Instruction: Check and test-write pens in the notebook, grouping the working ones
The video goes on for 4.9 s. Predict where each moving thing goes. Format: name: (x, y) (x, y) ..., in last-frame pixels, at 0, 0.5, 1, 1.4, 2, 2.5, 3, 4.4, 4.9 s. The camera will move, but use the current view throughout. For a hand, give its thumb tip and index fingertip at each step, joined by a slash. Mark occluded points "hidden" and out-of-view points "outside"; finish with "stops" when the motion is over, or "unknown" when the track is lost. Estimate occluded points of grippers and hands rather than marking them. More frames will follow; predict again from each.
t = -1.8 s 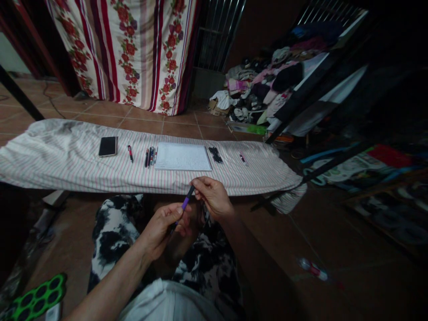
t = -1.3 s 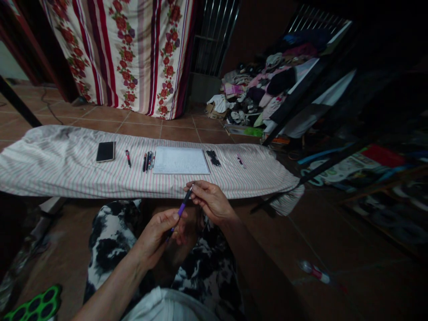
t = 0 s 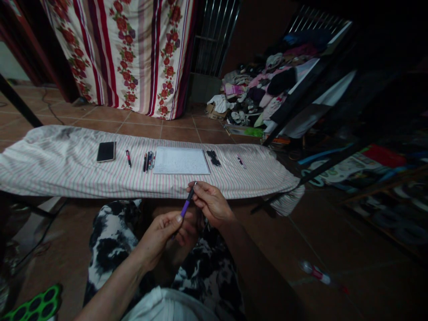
purple pen with black grip: (185, 210) (183, 209) (184, 211) (182, 210) (190, 200) (190, 204) (186, 209) (215, 165) (207, 147)
left hand: (186, 215)/(193, 217) (186, 215)/(191, 222) (185, 218)/(190, 225) (186, 216)/(188, 220) (181, 219)/(183, 207) (178, 226)/(176, 214) (175, 238)/(175, 223) (200, 195)/(204, 199) (194, 170)/(197, 170)
right hand: (193, 187)/(189, 186) (186, 193)/(184, 189) (193, 186)/(188, 187) (192, 185)/(188, 187) (198, 182)/(197, 183) (198, 185)/(196, 187) (196, 187)/(191, 188) (208, 163)/(205, 160) (202, 144)/(198, 147)

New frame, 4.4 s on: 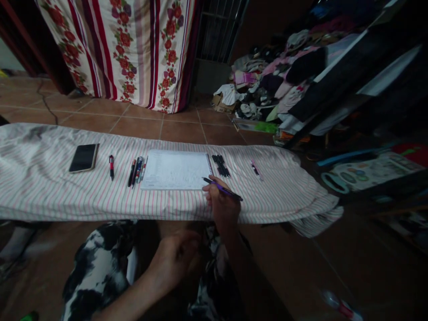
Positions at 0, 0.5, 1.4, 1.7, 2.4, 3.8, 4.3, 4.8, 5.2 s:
purple pen with black grip: (223, 189) (212, 156) (168, 148) (167, 150) (167, 150) (168, 151) (167, 151) (170, 150) (176, 144)
left hand: (198, 241)/(205, 244) (193, 187)/(197, 186) (164, 172)/(165, 166) stops
right hand: (212, 185)/(207, 178) (204, 152)/(199, 155) (158, 146)/(159, 148) (157, 149)/(158, 151) (157, 150)/(157, 154) (158, 151)/(158, 155) (157, 152)/(157, 155) (161, 148)/(160, 150) (165, 141)/(167, 143)

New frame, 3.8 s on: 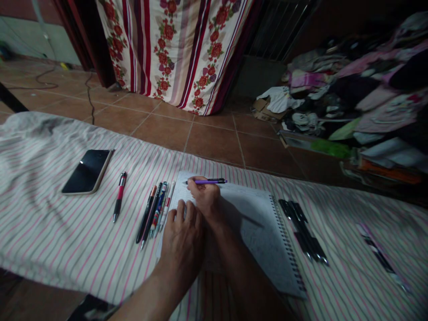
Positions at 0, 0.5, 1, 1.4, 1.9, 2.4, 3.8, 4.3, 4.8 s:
purple pen with black grip: (205, 181) (204, 181) (210, 182) (228, 179) (219, 182) (217, 173) (279, 179) (379, 240) (332, 234)
left hand: (198, 225)/(200, 211) (199, 225)/(201, 211) (197, 225)/(199, 212) (198, 225)/(198, 213) (199, 225)/(199, 216) (202, 227)/(199, 217) (203, 228)/(201, 220) (225, 245)/(218, 230) (249, 257)/(238, 247)
right hand: (191, 180)/(188, 183) (189, 180)/(187, 182) (196, 176)/(193, 176) (207, 170)/(209, 172) (199, 177)/(199, 178) (200, 173)/(197, 177) (249, 171)/(239, 177) (337, 238)/(345, 233) (318, 242)/(317, 237)

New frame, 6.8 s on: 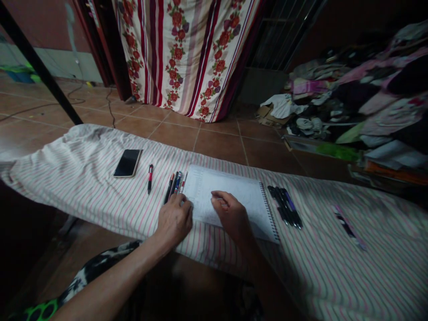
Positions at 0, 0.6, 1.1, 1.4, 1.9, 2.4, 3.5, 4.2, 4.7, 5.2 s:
red pen with black grip: (150, 178) (150, 178) (150, 178) (150, 178) (151, 175) (186, 174) (231, 195) (227, 196) (224, 196) (223, 197)
left hand: (192, 207)/(191, 208) (172, 198)/(174, 197) (172, 198)/(175, 197) (166, 190)/(166, 187) (154, 179)/(152, 181) (191, 180)/(189, 177) (220, 192)/(221, 184) (228, 200)/(225, 199) (226, 199)/(222, 201) (224, 199)/(220, 201)
right hand: (216, 198)/(212, 194) (207, 205)/(202, 203) (205, 204)/(200, 204) (204, 204)/(199, 204) (205, 203)/(200, 203) (212, 198)/(208, 194) (248, 193)/(247, 193) (240, 192)/(239, 198) (241, 192)/(238, 193) (239, 192)/(236, 196)

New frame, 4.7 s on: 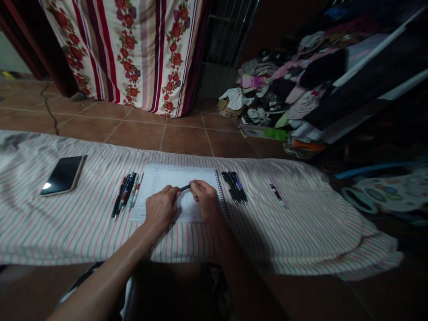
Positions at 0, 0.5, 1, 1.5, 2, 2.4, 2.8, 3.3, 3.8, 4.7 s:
right hand: (192, 183)/(191, 185) (190, 184)/(190, 187) (189, 184)/(190, 186) (189, 185)/(189, 187) (189, 185)/(189, 188) (189, 184)/(189, 188) (190, 184)/(189, 186) (191, 186)/(191, 183) (196, 184)/(195, 181) (201, 189)/(200, 185)

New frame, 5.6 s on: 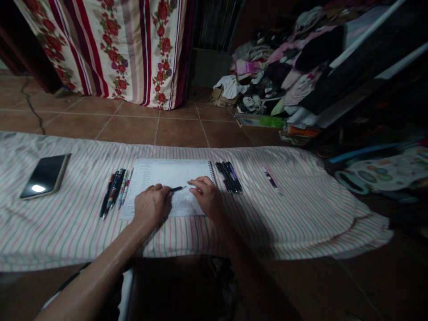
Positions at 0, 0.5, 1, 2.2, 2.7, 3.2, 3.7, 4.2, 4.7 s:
right hand: (191, 188)/(186, 183) (188, 189)/(183, 190) (183, 185)/(181, 194) (179, 184)/(181, 189) (178, 185)/(181, 190) (179, 185)/(184, 181) (181, 185)/(186, 178) (179, 185)/(179, 191) (180, 185)/(181, 190)

